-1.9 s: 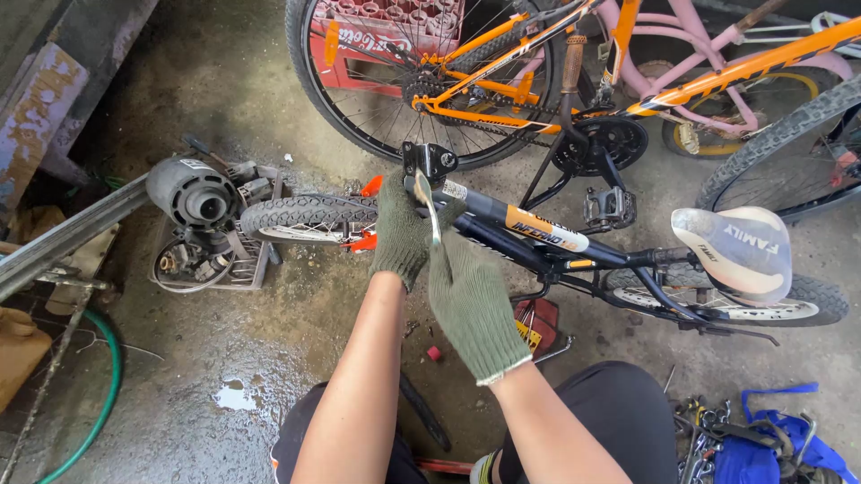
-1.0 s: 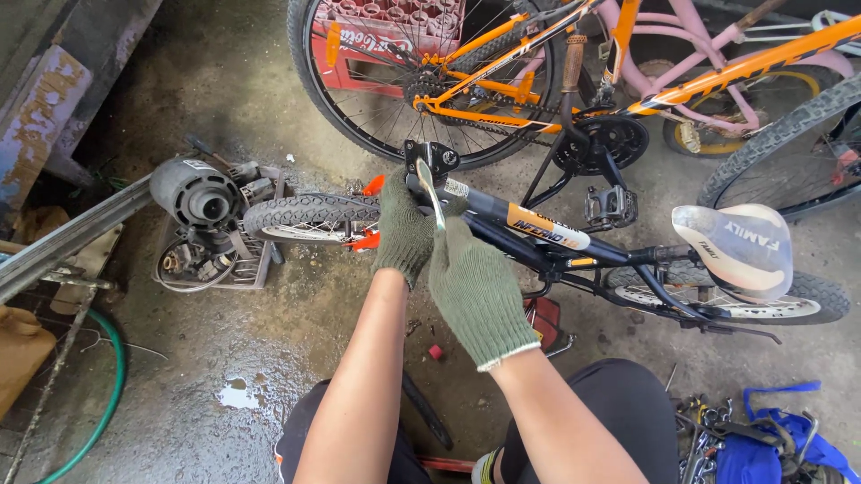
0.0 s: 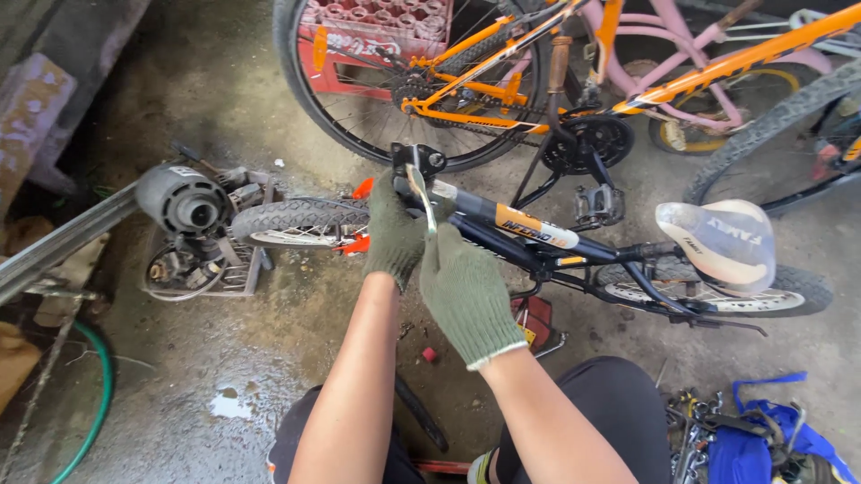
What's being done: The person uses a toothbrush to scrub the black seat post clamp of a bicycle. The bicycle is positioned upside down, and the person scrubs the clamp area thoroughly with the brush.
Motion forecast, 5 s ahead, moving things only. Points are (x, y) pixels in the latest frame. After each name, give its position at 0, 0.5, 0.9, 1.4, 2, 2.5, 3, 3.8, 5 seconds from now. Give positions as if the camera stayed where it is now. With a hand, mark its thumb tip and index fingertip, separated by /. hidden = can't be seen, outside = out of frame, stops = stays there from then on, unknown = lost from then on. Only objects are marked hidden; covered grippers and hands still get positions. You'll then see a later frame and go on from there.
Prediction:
white toothbrush: (425, 200) (426, 193) (419, 200) (425, 203) (427, 184) (447, 171) (439, 166) (437, 197) (457, 185)
left hand: (446, 199)/(416, 174) (444, 201)/(412, 177) (447, 202)/(411, 191) (427, 198)/(417, 188) (423, 199)/(413, 189) (444, 194)/(415, 173) (443, 199)/(426, 175) (447, 195)/(426, 180) (452, 201)/(420, 185)
right hand: (426, 236)/(439, 237) (428, 235)/(443, 234) (425, 245)/(440, 240) (429, 256)/(446, 247) (432, 235)/(450, 226) (449, 243)/(467, 229) (431, 220)/(452, 206) (436, 259)/(459, 237) (460, 243)/(465, 221)

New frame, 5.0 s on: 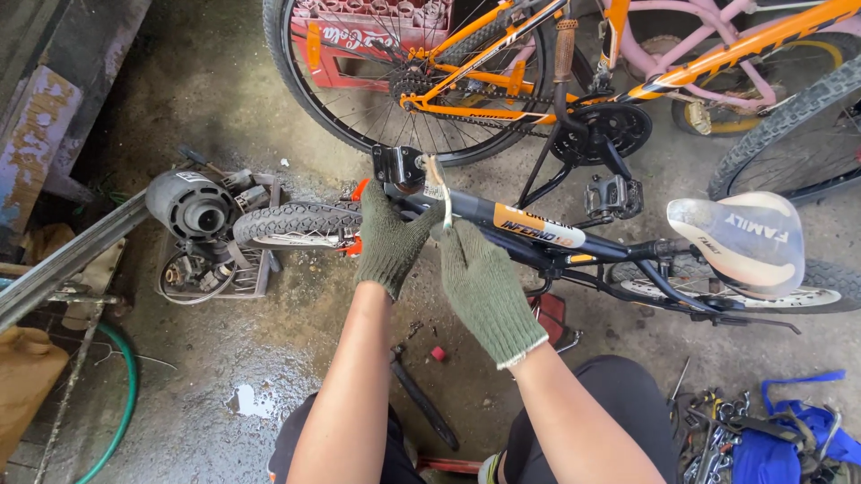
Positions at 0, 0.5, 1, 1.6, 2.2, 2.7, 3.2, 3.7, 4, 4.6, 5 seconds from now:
white toothbrush: (443, 191) (432, 194) (415, 211) (404, 202) (399, 204) (398, 210) (395, 200) (401, 206) (402, 198) (420, 215) (427, 204)
small black bicycle with white saddle: (534, 241) (540, 251) (533, 250) (530, 261) (531, 258) (529, 250) stops
left hand: (440, 208)/(406, 191) (453, 207)/(422, 190) (446, 217)/(404, 196) (418, 224)/(386, 186) (413, 199)/(393, 181) (419, 203)/(406, 185) (389, 182)/(398, 183) (399, 202)/(399, 202) (427, 204)/(403, 183) (431, 201)/(403, 183) (421, 206)/(410, 188)
right hand: (447, 252)/(453, 228) (466, 260)/(440, 230) (427, 252)/(429, 261) (391, 258)/(400, 253) (388, 253)/(400, 245) (394, 258)/(409, 248) (403, 228)/(410, 219) (398, 244)/(414, 232) (398, 247)/(416, 231) (419, 266)/(440, 242) (430, 270)/(437, 252)

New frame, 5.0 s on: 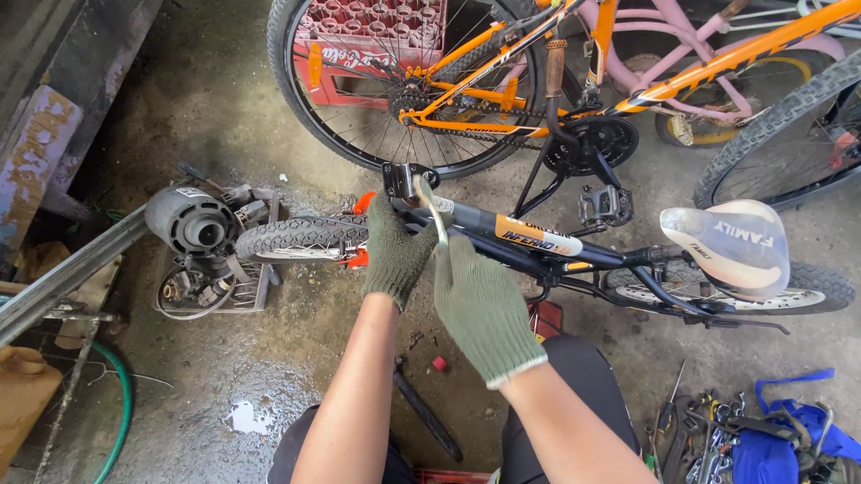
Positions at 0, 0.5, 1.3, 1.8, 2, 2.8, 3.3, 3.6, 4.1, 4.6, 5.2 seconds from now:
white toothbrush: (433, 210) (416, 224) (410, 195) (409, 203) (413, 212) (420, 212) (423, 204) (432, 170) (429, 175) (426, 177) (431, 208)
left hand: (427, 212)/(415, 196) (449, 215)/(405, 196) (414, 200)/(411, 197) (435, 217)/(409, 205) (421, 196)/(413, 190) (447, 217)/(410, 197) (447, 214)/(408, 192) (439, 199)/(425, 199) (452, 214)/(419, 187) (448, 215)/(424, 196) (428, 211)/(415, 200)
right hand: (438, 274)/(443, 256) (424, 272)/(436, 261) (409, 232)/(418, 229) (412, 239)/(419, 238) (421, 250)/(426, 250) (425, 273)/(434, 247) (426, 268)/(443, 240) (425, 233)/(447, 206) (442, 254)/(464, 241) (436, 252)/(452, 239) (443, 265)/(455, 259)

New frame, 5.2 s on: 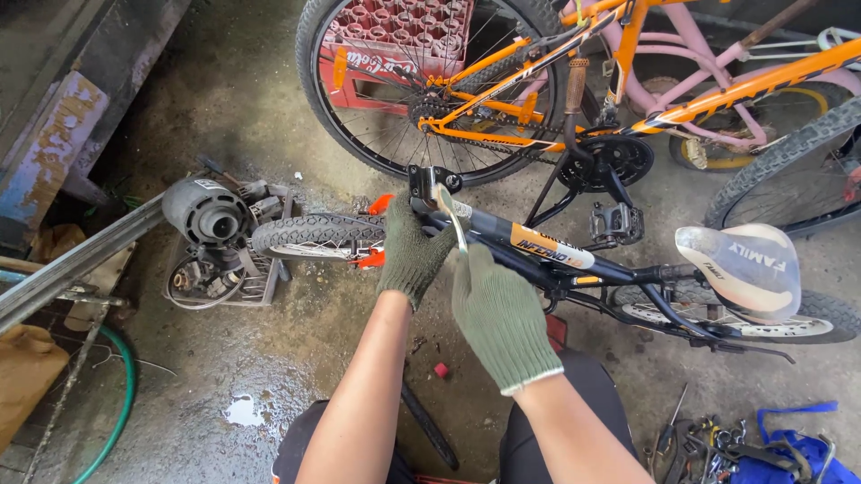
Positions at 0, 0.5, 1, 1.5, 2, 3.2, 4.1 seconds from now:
white toothbrush: (453, 216) (459, 212) (448, 206) (447, 198) (455, 205) (460, 187) (435, 185)
left hand: (448, 219)/(436, 207) (456, 217)/(432, 200) (463, 216)/(430, 204) (460, 213)/(429, 187) (473, 219)/(428, 176) (470, 212)/(422, 174) (440, 194)/(430, 178)
right hand: (462, 273)/(474, 268) (461, 268)/(477, 257) (448, 262)/(467, 250) (448, 253)/(469, 244) (461, 245)/(471, 235) (476, 224)/(474, 228) (468, 214)/(470, 215)

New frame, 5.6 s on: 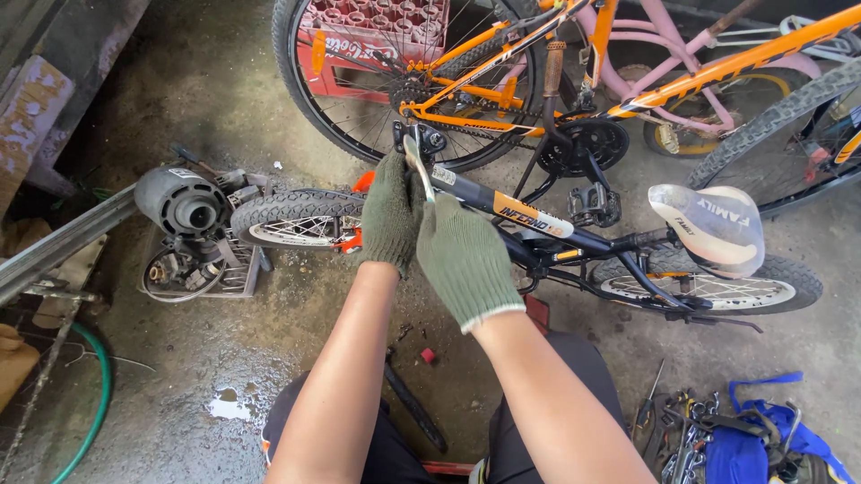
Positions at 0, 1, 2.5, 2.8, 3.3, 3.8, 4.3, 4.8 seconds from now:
white toothbrush: (420, 167) (422, 146) (412, 153) (410, 147) (428, 148) (455, 138) (457, 147) (451, 142)
right hand: (425, 213)/(434, 215) (429, 184)/(440, 186) (429, 198)/(438, 198) (422, 193)/(433, 192) (429, 189)/(440, 188) (452, 181)/(458, 172) (451, 201)/(463, 185) (450, 192)/(462, 182)

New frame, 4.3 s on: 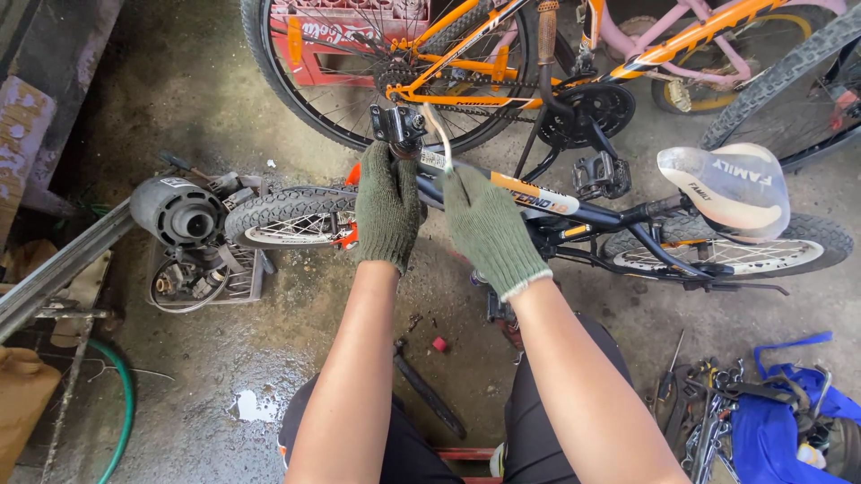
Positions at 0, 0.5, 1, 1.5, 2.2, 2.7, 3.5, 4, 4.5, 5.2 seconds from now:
white toothbrush: (440, 134) (433, 129) (427, 122) (443, 145) (414, 127) (414, 131) (413, 114) (412, 113) (414, 116) (448, 140)
left hand: (411, 164)/(393, 140) (423, 168)/(401, 144) (415, 161)/(398, 139) (416, 160)/(398, 139) (418, 165)/(398, 137) (415, 166)/(395, 140) (406, 147)/(393, 132) (399, 146)/(390, 127) (408, 148)/(395, 128) (401, 146)/(386, 123)
right hand: (439, 192)/(451, 174) (437, 184)/(449, 171) (436, 166)/(447, 161) (449, 193)/(454, 160) (415, 176)/(421, 150) (417, 184)/(420, 158) (419, 170)/(418, 147) (418, 170)/(414, 147) (428, 176)/(423, 155) (459, 206)/(451, 188)

